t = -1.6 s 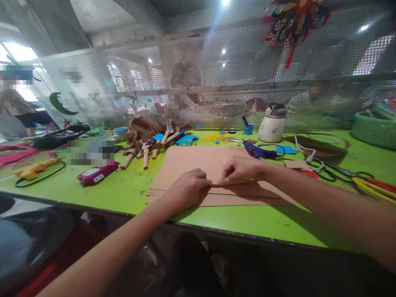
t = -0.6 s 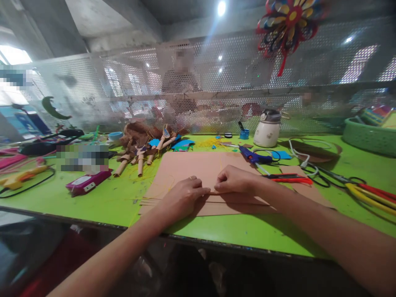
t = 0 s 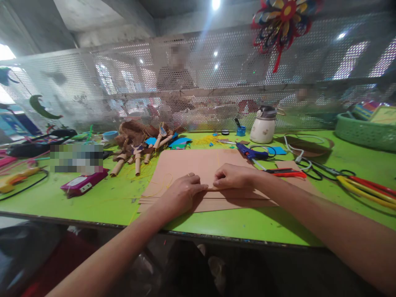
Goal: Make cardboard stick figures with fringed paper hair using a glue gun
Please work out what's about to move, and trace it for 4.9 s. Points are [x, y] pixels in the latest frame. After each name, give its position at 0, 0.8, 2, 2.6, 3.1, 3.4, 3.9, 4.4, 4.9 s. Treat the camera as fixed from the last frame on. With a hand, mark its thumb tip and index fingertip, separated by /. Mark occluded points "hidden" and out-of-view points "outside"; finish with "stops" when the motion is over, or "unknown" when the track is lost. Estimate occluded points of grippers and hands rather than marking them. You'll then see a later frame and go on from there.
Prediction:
right hand: [217, 187]/[220, 190] [224, 186]/[224, 190] [221, 185]/[218, 186] [216, 187]/[210, 181] [223, 188]/[216, 182] [227, 184]/[223, 184] [230, 183]/[224, 185] [239, 180]/[235, 183] [240, 179]/[244, 183]

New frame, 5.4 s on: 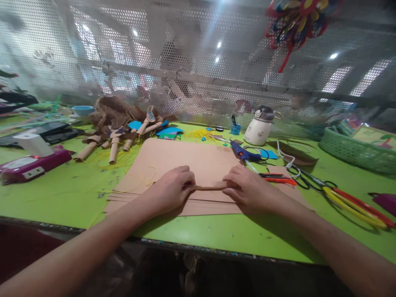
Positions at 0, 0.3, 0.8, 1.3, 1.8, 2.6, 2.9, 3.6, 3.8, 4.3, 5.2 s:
left hand: [196, 186]/[193, 191] [195, 186]/[193, 192] [196, 185]/[194, 190] [195, 183]/[193, 189] [192, 184]/[194, 184] [194, 183]/[198, 185] [198, 186]/[200, 191] [200, 186]/[201, 188] [201, 184]/[204, 184] [202, 184]/[203, 188] [202, 184]/[204, 190]
right hand: [225, 190]/[226, 189] [239, 183]/[241, 181] [215, 188]/[213, 192] [213, 187]/[209, 189] [210, 187]/[205, 189] [212, 185]/[207, 188] [211, 185]/[207, 189] [218, 186]/[220, 186] [223, 186]/[224, 189] [220, 187]/[215, 190] [215, 187]/[217, 191]

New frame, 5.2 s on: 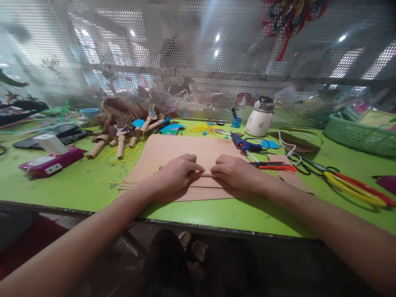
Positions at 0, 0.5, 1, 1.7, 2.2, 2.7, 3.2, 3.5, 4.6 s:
left hand: [201, 172]/[204, 178] [202, 173]/[204, 178] [200, 174]/[204, 177] [202, 173]/[204, 177] [202, 173]/[201, 177] [201, 172]/[201, 178] [205, 174]/[207, 174] [206, 173]/[206, 174] [203, 171]/[203, 169]
right hand: [215, 176]/[217, 179] [214, 176]/[217, 178] [214, 175]/[217, 178] [223, 174]/[220, 176] [230, 173]/[231, 175] [230, 170]/[231, 175] [236, 174]/[233, 177] [234, 175]/[234, 177] [228, 173]/[226, 174]

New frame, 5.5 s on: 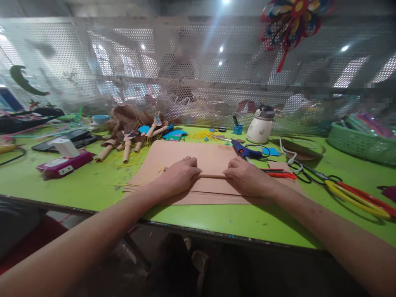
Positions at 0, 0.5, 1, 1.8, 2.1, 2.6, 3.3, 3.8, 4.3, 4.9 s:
left hand: [202, 174]/[199, 180] [200, 173]/[203, 171] [201, 176]/[199, 183] [197, 173]/[196, 181] [198, 179]/[195, 183] [201, 174]/[195, 180] [200, 173]/[198, 175] [201, 171]/[197, 176] [198, 171]/[196, 177] [193, 170]/[196, 163]
right hand: [227, 177]/[228, 181] [227, 176]/[226, 179] [227, 180]/[230, 186] [227, 179]/[227, 185] [226, 179]/[226, 184] [225, 178]/[226, 183] [225, 179]/[224, 178] [225, 175]/[224, 179] [225, 180]/[224, 183] [225, 184]/[227, 189]

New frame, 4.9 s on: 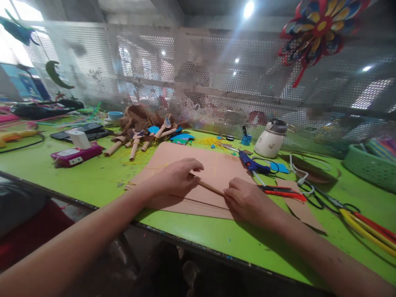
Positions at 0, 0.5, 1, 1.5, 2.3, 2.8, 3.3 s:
rolled cardboard tube with brown fringe and yellow string: [207, 186] [204, 185] [206, 174] [201, 160] [208, 154] [213, 151] [210, 154]
left hand: [197, 177]/[201, 171] [209, 189]/[209, 196] [212, 181]/[220, 184] [216, 169]/[220, 171] [214, 155]/[215, 159] [221, 149]/[220, 156] [218, 152]/[218, 159]
right hand: [228, 197]/[230, 203] [228, 198]/[231, 205] [228, 195]/[231, 201] [233, 193]/[221, 191] [230, 181]/[230, 181] [215, 171]/[217, 181] [213, 174]/[214, 183]

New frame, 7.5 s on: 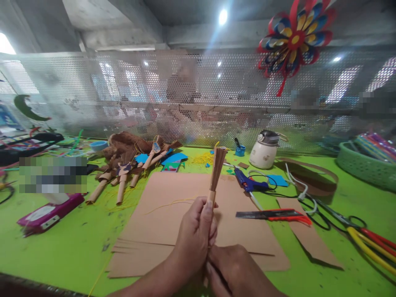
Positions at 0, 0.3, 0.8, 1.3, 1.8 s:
rolled cardboard tube with brown fringe and yellow string: [210, 210] [209, 210] [210, 209] [227, 216] [232, 212]
left hand: [213, 202]/[217, 212] [213, 199]/[214, 213] [215, 201]/[212, 218] [232, 212]/[235, 228] [234, 219]/[237, 228]
right hand: [209, 265]/[204, 271] [209, 265]/[205, 274] [216, 264]/[217, 276] [228, 206]/[227, 217] [237, 195]/[235, 201]

